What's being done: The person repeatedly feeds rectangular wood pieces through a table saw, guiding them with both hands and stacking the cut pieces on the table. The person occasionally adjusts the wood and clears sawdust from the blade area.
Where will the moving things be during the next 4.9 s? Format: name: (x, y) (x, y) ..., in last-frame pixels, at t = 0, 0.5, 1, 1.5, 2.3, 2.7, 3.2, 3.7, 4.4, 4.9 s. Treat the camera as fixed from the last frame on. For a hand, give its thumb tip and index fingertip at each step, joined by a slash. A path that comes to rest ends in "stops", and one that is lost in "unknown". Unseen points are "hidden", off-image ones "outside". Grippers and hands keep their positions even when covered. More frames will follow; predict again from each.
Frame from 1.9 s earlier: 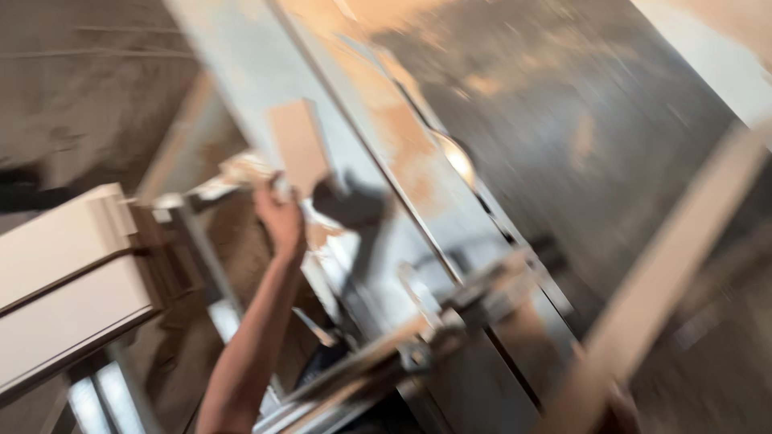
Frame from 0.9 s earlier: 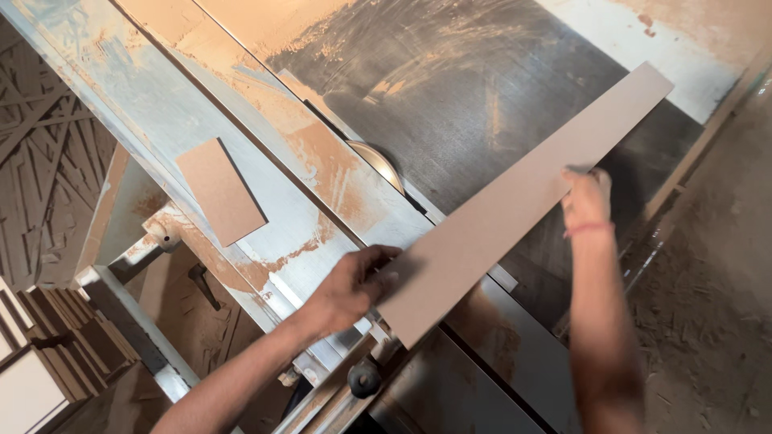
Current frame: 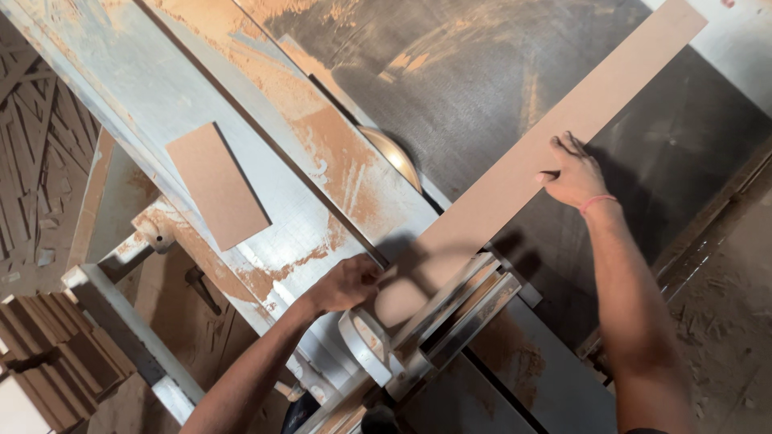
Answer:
long MDF strip: (537, 163) (535, 161) (546, 160) (592, 124) (610, 189) (588, 146) (507, 189) (503, 186) (507, 188) (544, 158)
small MDF rectangle: hidden hidden hidden (422, 276) (340, 209) (219, 195) stops
left hand: (374, 285)/(380, 280) (375, 287)/(377, 285) (380, 290)/(376, 295) (381, 288)/(374, 290) (307, 250)/(302, 234) (248, 230)/(233, 218) (364, 250)/(366, 239) (374, 279)/(385, 267) (378, 284)/(387, 272) (379, 283)/(387, 271)
right hand: (542, 176)/(555, 139) (535, 185)/(553, 144) (534, 183)/(552, 141) (549, 180)/(570, 141) (597, 144)/(604, 151) (581, 165)/(581, 171) (565, 142)/(598, 114) (535, 171)/(566, 132) stops

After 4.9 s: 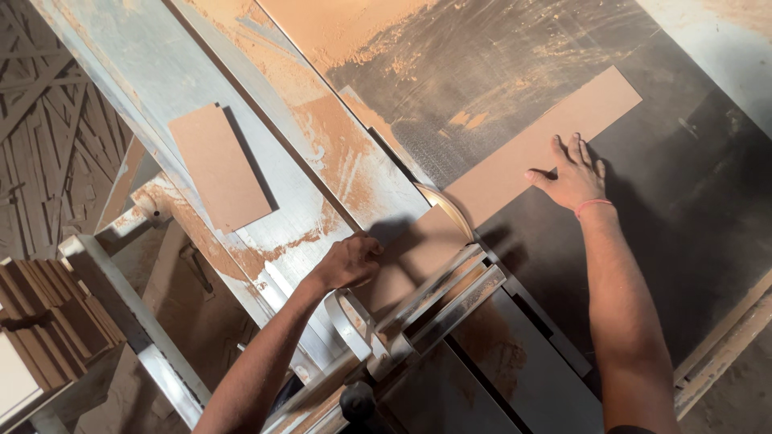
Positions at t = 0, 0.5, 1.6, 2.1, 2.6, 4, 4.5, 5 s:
long MDF strip: (537, 154) (573, 164) (493, 186) (451, 218) (449, 212) (533, 199) (517, 188) (496, 192)
small MDF rectangle: hidden (398, 259) (218, 161) (214, 162) (214, 162) (214, 162) (214, 162) hidden
small MDF rectangle: hidden hidden hidden hidden hidden (395, 253) (292, 184) (206, 168)
sliding saw table with metal fence: (440, 301) (427, 295) (431, 296) (431, 296) (435, 290) (420, 287) (421, 300) (421, 300)
left hand: (367, 267)/(376, 256) (377, 264)/(377, 254) (265, 208)/(261, 195) (369, 256)/(373, 240) (361, 267)/(364, 264) (359, 257)/(359, 252) (257, 207)/(253, 190) (207, 205)/(195, 192)
right hand: (526, 173)/(557, 135) (558, 150)/(595, 149) (558, 162)/(575, 162) (514, 175)/(533, 135) (508, 193)/(510, 151) (556, 202)/(570, 155) (529, 139)/(584, 145) (549, 163)/(549, 157)

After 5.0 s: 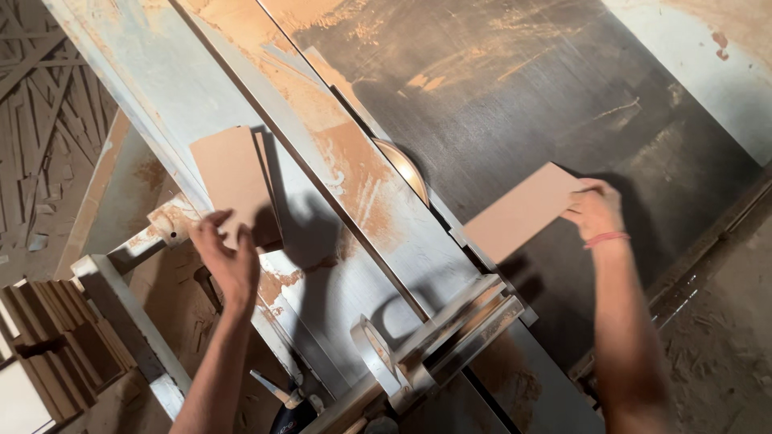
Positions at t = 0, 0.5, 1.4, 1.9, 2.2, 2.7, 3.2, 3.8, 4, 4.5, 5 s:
long MDF strip: (522, 213) (432, 283) (438, 273) (439, 281) (440, 280) (427, 286) (270, 184) (241, 194) stops
left hand: (242, 229)/(230, 217) (393, 285)/(397, 272) (391, 286)/(399, 280) (391, 288)/(396, 286) (395, 285)/(396, 278) (410, 290)/(401, 282) (263, 213)/(253, 195) (252, 253)/(242, 241) (238, 288)/(231, 278) (154, 411)/(144, 398) (90, 417)/(15, 404)
right hand: (578, 187)/(577, 181) (528, 247)/(525, 235) (421, 328)/(425, 313) (418, 326)/(434, 329) (419, 326)/(433, 329) (420, 327)/(422, 322) (426, 328)/(425, 323) (478, 258)/(481, 249) (476, 260)/(481, 255) (554, 299)/(568, 294) unknown

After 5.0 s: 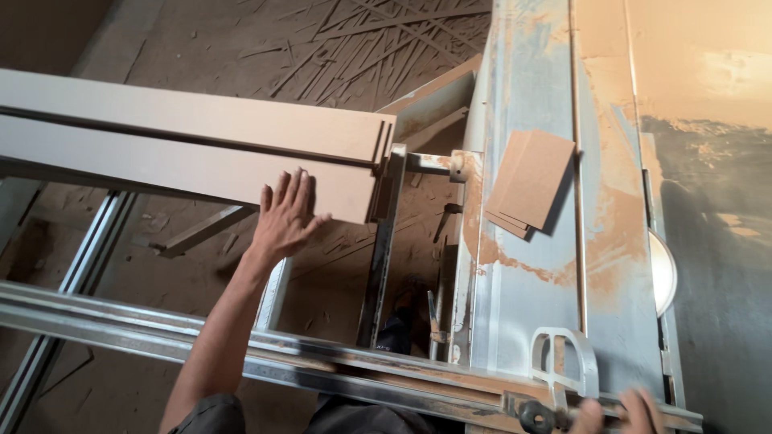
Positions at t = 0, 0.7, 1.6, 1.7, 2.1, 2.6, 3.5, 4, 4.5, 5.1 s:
long MDF strip: (181, 169) (306, 243) (459, 345) (460, 338) (477, 335) (477, 343) (548, 343) outside outside outside
sliding saw table with metal fence: (603, 420) (612, 424) (612, 424) (612, 424) (587, 406) (579, 409) (561, 421) stops
curved metal flip stop: (564, 365) (558, 425) (546, 376) (540, 365) stops
left hand: (327, 219)/(304, 175) (357, 292)/(374, 246) (414, 322)/(416, 305) (413, 319)/(415, 304) (408, 316)/(410, 301) (413, 323)/(401, 305) (447, 281)/(434, 245) outside (605, 376)/(606, 367) (546, 347)/(540, 334)

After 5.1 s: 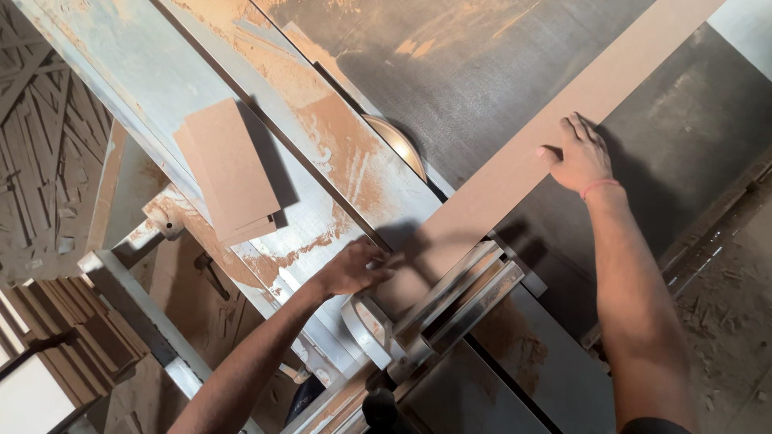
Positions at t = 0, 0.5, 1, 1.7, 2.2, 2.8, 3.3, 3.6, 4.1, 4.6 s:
long MDF strip: (549, 142) (538, 143) (543, 143) (624, 85) (635, 83) (630, 102) (529, 144) (537, 147) (538, 148) (538, 141)
small MDF rectangle: hidden hidden hidden (428, 257) (426, 261) (237, 176) stops
left hand: (392, 274)/(385, 264) (397, 270)/(384, 268) (402, 276)/(378, 284) (397, 272)/(384, 274) (395, 266)/(387, 256) (231, 213)/(213, 195) (394, 254)/(401, 235) (388, 263)/(395, 246) (383, 264)/(387, 264) (383, 271)/(385, 272)
right hand: (543, 150)/(566, 118) (534, 169)/(558, 128) (534, 168)/(558, 127) (559, 149)/(582, 126) (592, 138)/(620, 138) (615, 154)/(607, 150) (564, 195)/(556, 205) (560, 130)/(575, 118) (531, 172)/(561, 122) (531, 165)/(562, 114)

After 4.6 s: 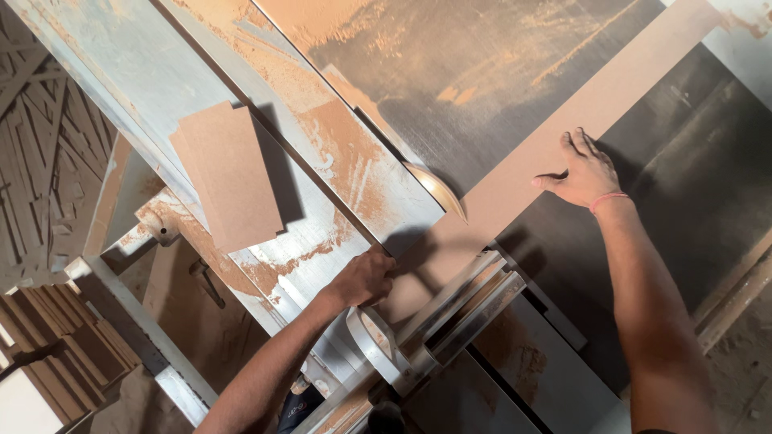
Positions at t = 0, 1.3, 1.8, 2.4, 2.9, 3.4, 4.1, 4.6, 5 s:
long MDF strip: (543, 159) (625, 148) (605, 169) (513, 202) (512, 187) (515, 187) (589, 164) (598, 183) (619, 179)
small MDF rectangle: hidden (406, 248) (226, 182) (228, 175) (228, 175) (228, 175) (228, 175) (228, 175) hidden
small MDF rectangle: hidden hidden hidden hidden hidden hidden (417, 271) (416, 268) (245, 183)
sliding saw table with metal fence: (462, 307) (457, 322) (457, 322) (457, 322) (456, 311) (458, 311) (448, 311) stops
left hand: (383, 282)/(385, 283) (364, 270)/(366, 253) (250, 229)/(236, 208) (382, 279)/(387, 266) (380, 284)/(384, 279) (380, 284)/(385, 283) (379, 277)/(380, 279) (378, 279)/(379, 269) (226, 217)/(219, 205)
right hand: (534, 182)/(566, 133) (613, 160)/(624, 167) (602, 188)/(596, 195) (572, 173)/(582, 167) (530, 192)/(561, 155) (532, 188)/(563, 151) (577, 199)/(601, 160) (568, 180)/(625, 177) (632, 176)/(627, 187)

